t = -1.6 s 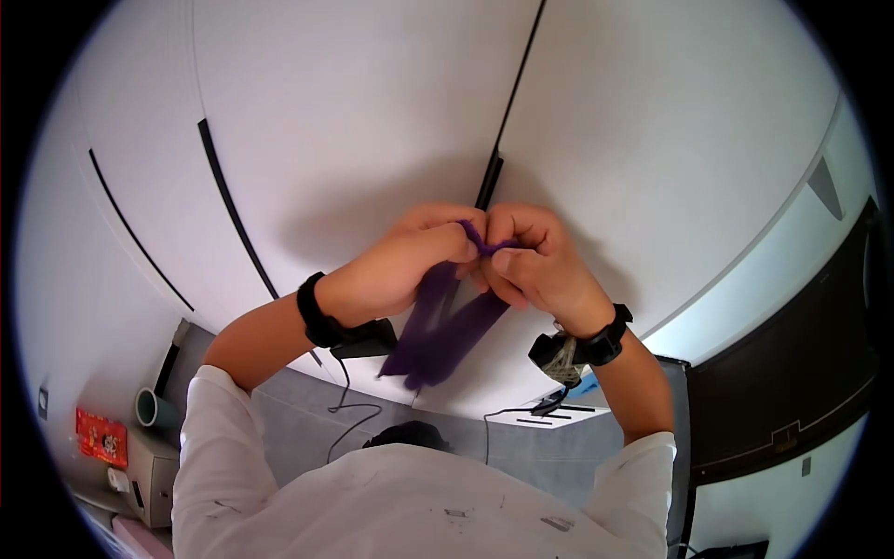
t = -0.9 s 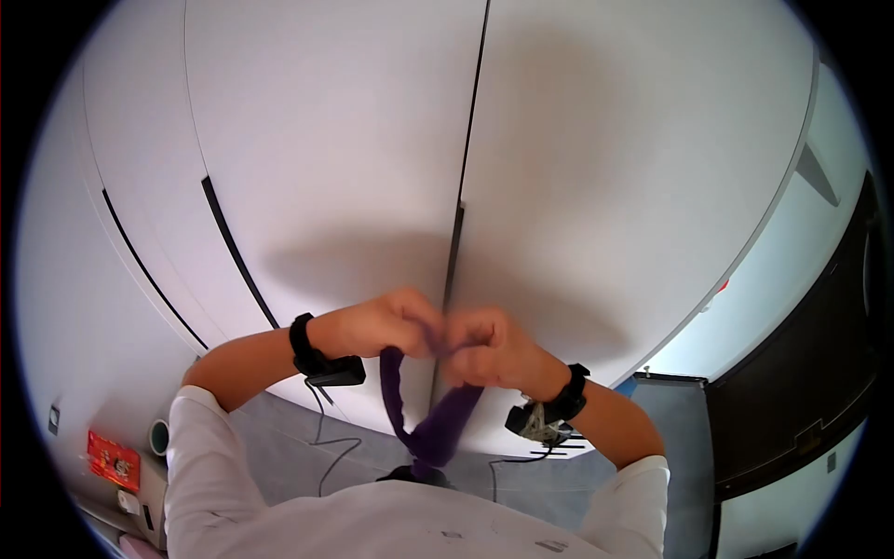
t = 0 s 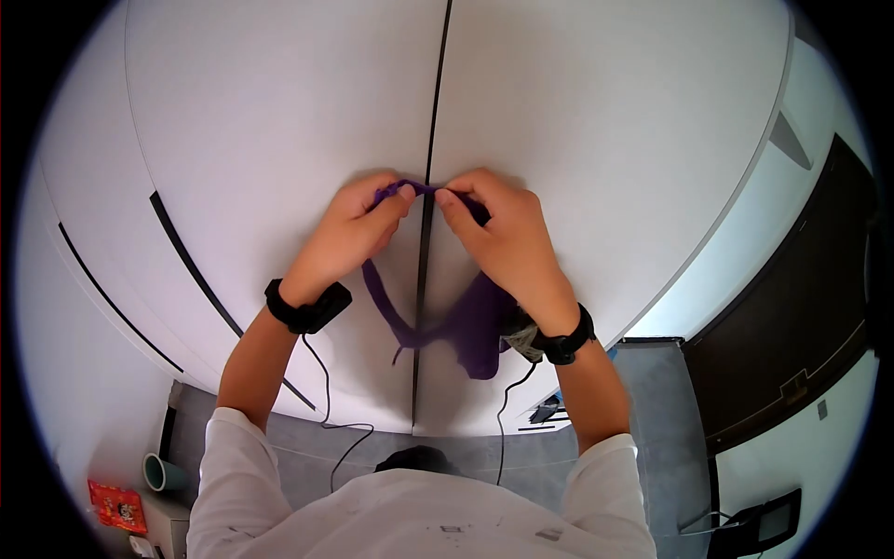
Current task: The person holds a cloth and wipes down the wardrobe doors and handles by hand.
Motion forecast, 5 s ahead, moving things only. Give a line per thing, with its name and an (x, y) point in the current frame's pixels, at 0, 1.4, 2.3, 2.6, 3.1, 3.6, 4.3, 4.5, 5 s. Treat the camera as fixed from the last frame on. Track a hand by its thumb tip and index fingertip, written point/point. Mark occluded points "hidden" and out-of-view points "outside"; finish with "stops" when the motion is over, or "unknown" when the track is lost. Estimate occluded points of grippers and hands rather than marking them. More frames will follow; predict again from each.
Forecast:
purple cloth: (461, 307) (422, 255) (428, 218) (427, 218) (426, 221) (426, 274) (438, 272) (433, 269) (419, 268)
left hand: (409, 189)/(403, 215) (416, 227)/(427, 243) (425, 231)/(431, 252) (423, 230)/(428, 247) (424, 236)/(428, 250) (417, 233)/(411, 245) (416, 226)/(400, 246) (415, 227)/(397, 249) (390, 219)/(363, 228)
right hand: (448, 196)/(457, 191) (447, 215)/(433, 235) (444, 210)/(438, 228) (440, 209)/(437, 224) (443, 211)/(438, 228) (446, 214)/(443, 226) (446, 205)/(460, 227) (442, 211)/(453, 228) (446, 202)/(458, 217)

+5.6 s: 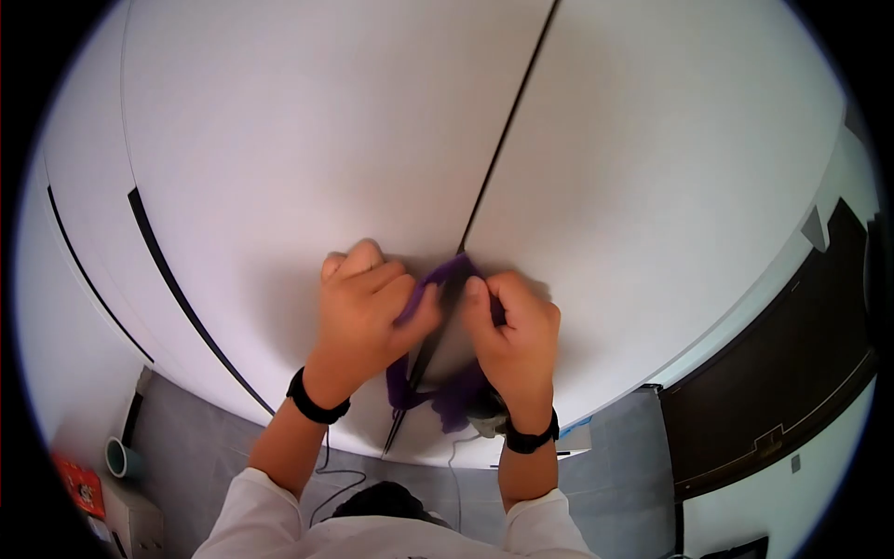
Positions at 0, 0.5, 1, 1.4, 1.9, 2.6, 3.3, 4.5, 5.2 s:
purple cloth: (444, 352) (439, 362) (442, 360) (439, 371) (451, 364) (457, 352) (447, 357) (440, 375) (447, 387)
left hand: (419, 291)/(398, 305) (428, 297)/(403, 320) (434, 263)/(416, 291) (436, 296)/(409, 316) (433, 302)/(409, 319) (431, 324)/(416, 317) (427, 318)/(414, 325) (410, 308)/(397, 299) (405, 277)/(389, 293)
right hand: (472, 281)/(485, 302) (464, 288)/(478, 312) (480, 274)/(486, 297) (472, 301)/(479, 315) (474, 303)/(478, 312) (479, 297)/(487, 279) (472, 314)/(480, 302) (474, 302)/(479, 288) (496, 311)/(500, 295)

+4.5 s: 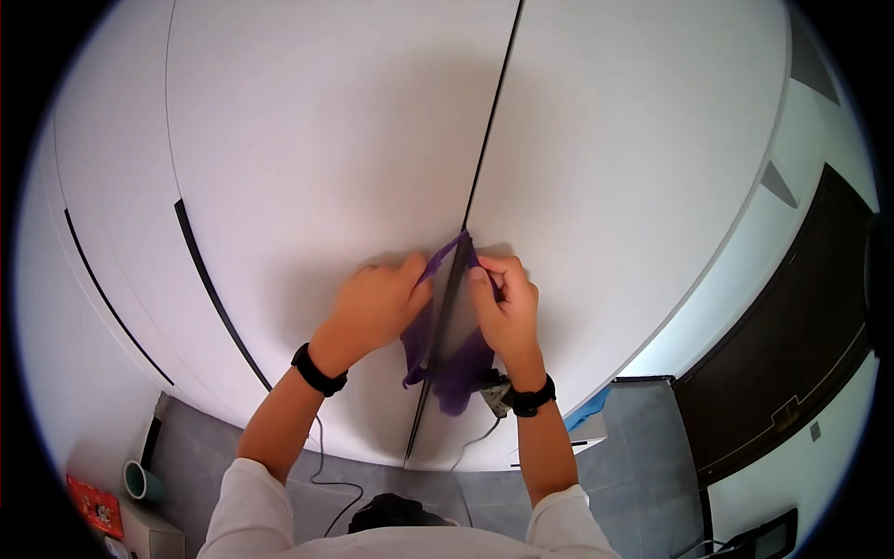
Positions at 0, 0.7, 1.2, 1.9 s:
purple cloth: (453, 333) (459, 336) (452, 334) (458, 383)
left hand: (425, 280)/(414, 275) (421, 247)/(409, 263) (445, 270)/(430, 275) (418, 372)/(415, 368)
right hand: (474, 270)/(477, 262) (491, 273)/(493, 262) (472, 301)/(474, 279) (466, 302)/(468, 284)

